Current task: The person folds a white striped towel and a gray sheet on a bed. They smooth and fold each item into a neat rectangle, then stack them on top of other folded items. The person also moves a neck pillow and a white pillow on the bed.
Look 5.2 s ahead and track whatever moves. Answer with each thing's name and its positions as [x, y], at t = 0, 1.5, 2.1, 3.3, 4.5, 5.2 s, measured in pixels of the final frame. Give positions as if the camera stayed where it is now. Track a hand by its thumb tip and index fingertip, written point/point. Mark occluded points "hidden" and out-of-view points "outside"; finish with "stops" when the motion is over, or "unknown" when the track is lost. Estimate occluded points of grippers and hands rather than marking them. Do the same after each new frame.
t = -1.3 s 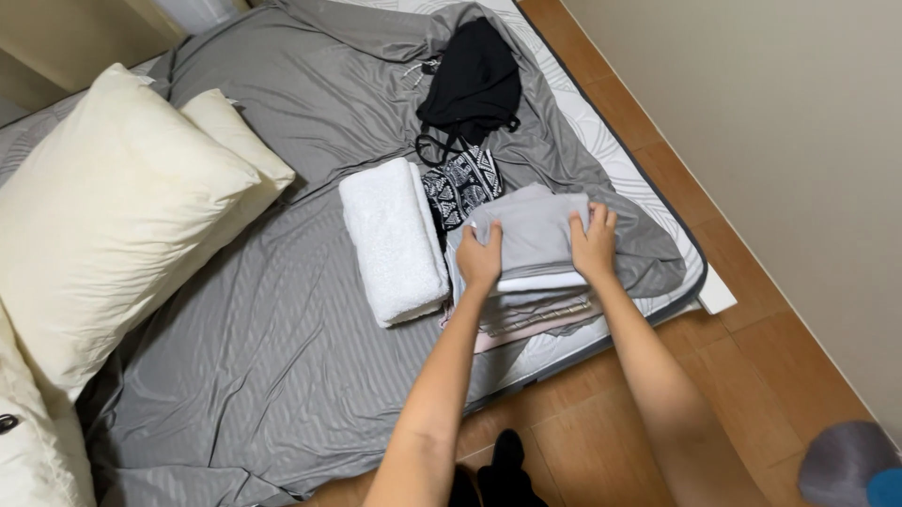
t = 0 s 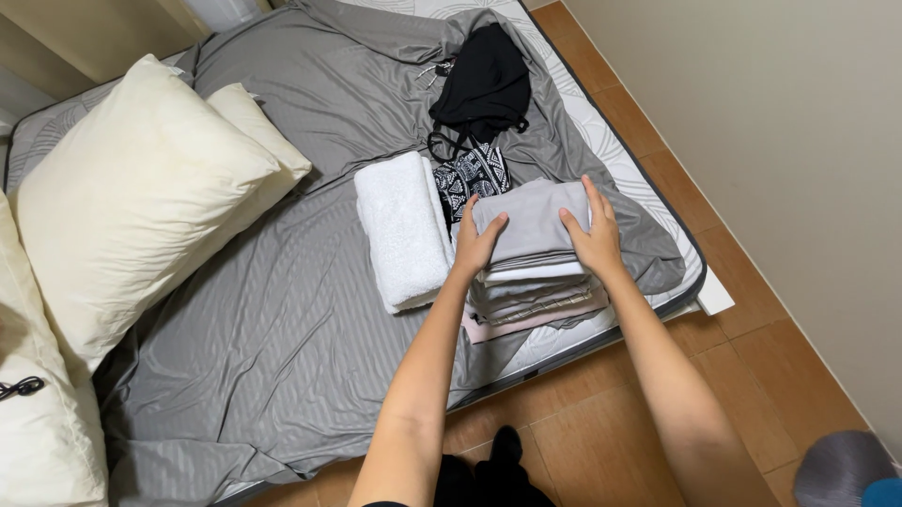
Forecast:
folded light gray cloth: [531, 223] [532, 239] [546, 240] hidden hidden hidden
left hand: [504, 216]/[475, 194] [512, 232]/[476, 211] [490, 237]/[459, 217] [178, 412]/[149, 410] [5, 384]/outside outside
right hand: [562, 212]/[584, 176] [543, 228]/[560, 193] [524, 230]/[534, 201] [206, 403]/[196, 384] [53, 320]/[58, 250] [54, 288]/[58, 243]

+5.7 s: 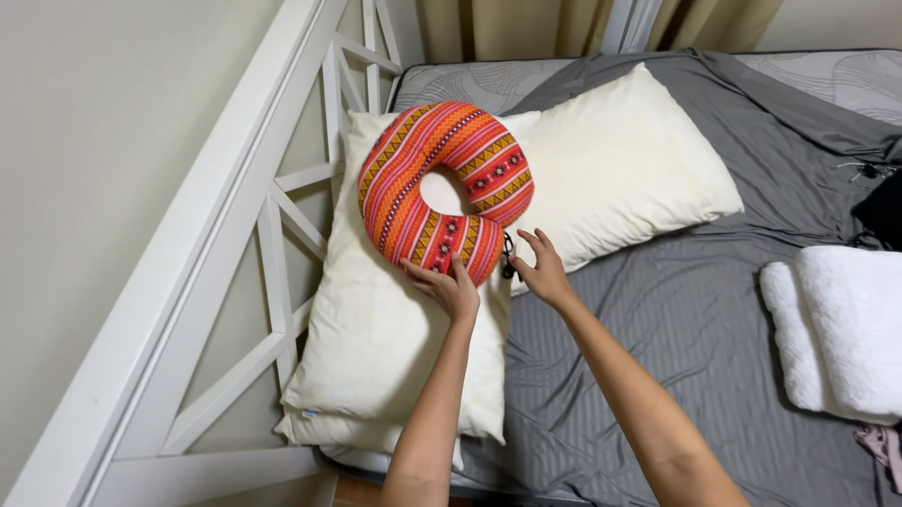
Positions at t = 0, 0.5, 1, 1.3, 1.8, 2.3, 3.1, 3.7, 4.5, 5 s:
red patterned neck pillow: [445, 186] [559, 209] stops
gray bed sheet: [691, 310] [691, 310] [691, 310] [613, 297] [624, 327] [678, 338] [696, 288] [719, 316] [734, 321] [738, 310]
left hand: [453, 253]/[396, 263] [480, 314]/[430, 311] [449, 390]/[408, 390] [458, 389]/[434, 378] [474, 374]/[466, 374] [498, 341]/[495, 334] [599, 316]/[589, 315] [556, 280]/[544, 304] [666, 315]/[665, 317] [617, 278]/[627, 286]
right hand: [511, 257]/[520, 228] [533, 309]/[532, 286] [508, 377]/[506, 361] [495, 394]/[497, 370] [499, 350]/[499, 350] [560, 368]/[557, 367] [557, 293]/[565, 294] [626, 274]/[617, 276] [671, 272]/[673, 282] [701, 251]/[688, 249]

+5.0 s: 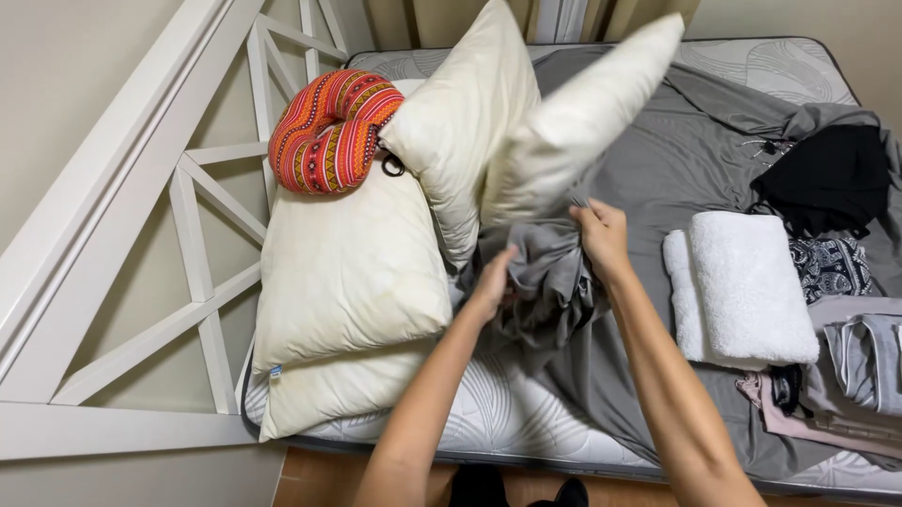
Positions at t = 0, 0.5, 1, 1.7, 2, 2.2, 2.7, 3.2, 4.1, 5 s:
gray bed sheet: [613, 261] [622, 245] [628, 247] [635, 254] [655, 265] [634, 265] [624, 244] stops
cream pillow: [578, 127] [578, 127] [578, 127] [578, 127] [578, 127] [578, 127] [578, 127] [498, 145] [515, 150] [161, 183]
left hand: [512, 248]/[528, 258] [549, 235]/[551, 242] [580, 277]/[584, 277] [564, 237]/[569, 242] [660, 245]/[669, 249] [658, 241]/[656, 241] [505, 265]/[495, 245] [455, 220]/[443, 209] [499, 220]/[486, 220] [223, 255]/[171, 308]
right hand: [574, 210]/[564, 210] [570, 264]/[561, 266] [583, 249]/[580, 254] [613, 269]/[606, 273] [661, 249]/[656, 241] [671, 240]/[653, 234] [539, 241]/[547, 225] [541, 216]/[568, 237] [579, 264]/[556, 259] [310, 198]/[334, 175]

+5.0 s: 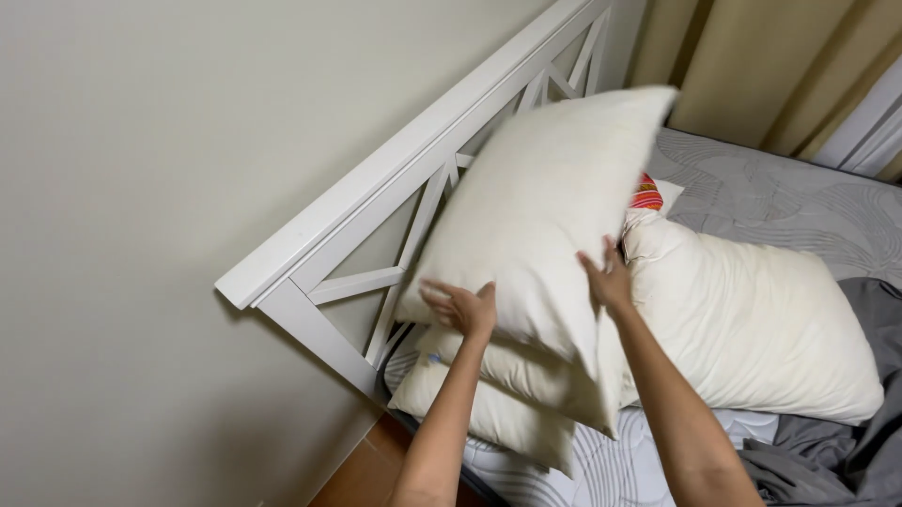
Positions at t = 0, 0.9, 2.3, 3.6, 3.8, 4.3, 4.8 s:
gray bed sheet: [839, 444] [839, 444] [839, 444] [839, 476] [834, 475] outside outside
cream pillow: [740, 321] [704, 333] [543, 157] [555, 205] stops
cream pillow: [536, 225] [761, 128] [761, 128] [761, 128] [761, 128] [761, 128] hidden
left hand: [496, 273]/[432, 289] [651, 341]/[588, 292] [491, 229]/[427, 261] outside/[716, 468] outside/[665, 462] [716, 422]/[730, 435] outside
right hand: [584, 257]/[611, 244] [717, 402]/[722, 409] [596, 224]/[622, 203] outside outside [745, 465]/[741, 454] outside

